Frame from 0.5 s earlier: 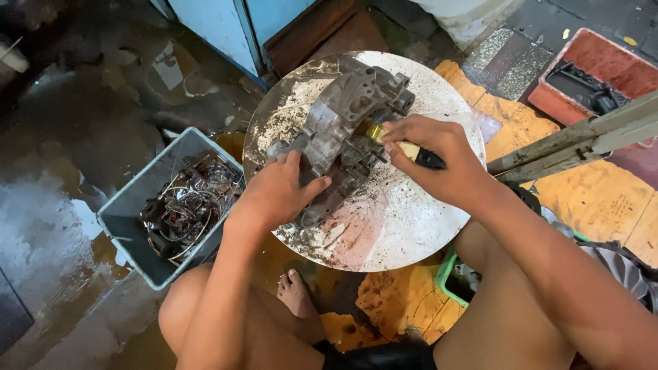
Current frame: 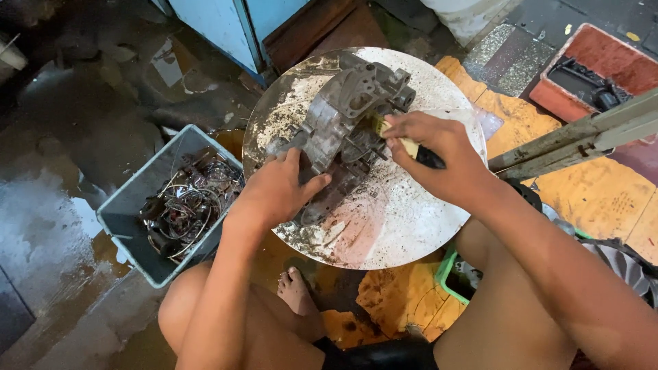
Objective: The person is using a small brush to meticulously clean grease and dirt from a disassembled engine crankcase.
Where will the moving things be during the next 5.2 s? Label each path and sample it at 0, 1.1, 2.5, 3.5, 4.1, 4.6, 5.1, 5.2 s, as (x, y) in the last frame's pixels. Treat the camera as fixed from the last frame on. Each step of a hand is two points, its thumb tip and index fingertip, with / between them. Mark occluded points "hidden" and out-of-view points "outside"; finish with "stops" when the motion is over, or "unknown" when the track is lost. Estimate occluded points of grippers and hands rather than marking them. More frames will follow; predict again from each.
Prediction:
small paintbrush with black-tipped handle: (407, 145) (397, 158) (406, 142) (455, 93) (448, 94) (437, 115) (418, 145) (418, 139)
right hand: (389, 146)/(385, 147) (390, 162)/(374, 158) (396, 150)/(384, 147) (454, 88)/(437, 82) (448, 94)/(429, 89) (432, 109)/(414, 113) (414, 154)/(395, 146) (411, 151)/(397, 138)

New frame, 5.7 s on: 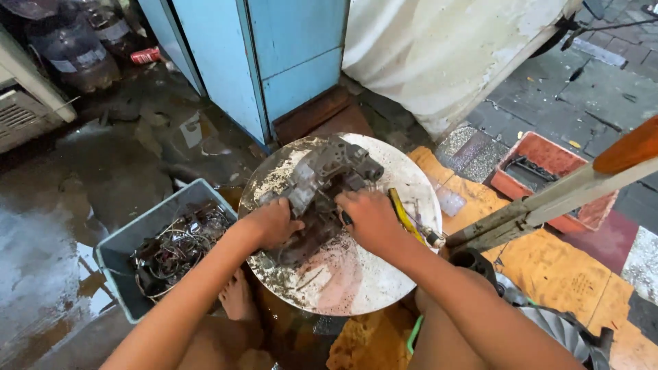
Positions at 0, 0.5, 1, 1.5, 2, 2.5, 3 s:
small paintbrush with black-tipped handle: (343, 211) (347, 212) (366, 196) (364, 198) (356, 207) (362, 199) (365, 197)
left hand: (307, 226)/(279, 217) (303, 224)/(279, 206) (303, 231)/(279, 207) (303, 228)/(280, 205) stops
right hand: (348, 220)/(340, 206) (339, 215)/(331, 214) (360, 202)/(354, 199) (359, 200)/(352, 198) (351, 212)/(339, 211) (355, 200)/(344, 195) (359, 198)/(355, 198)

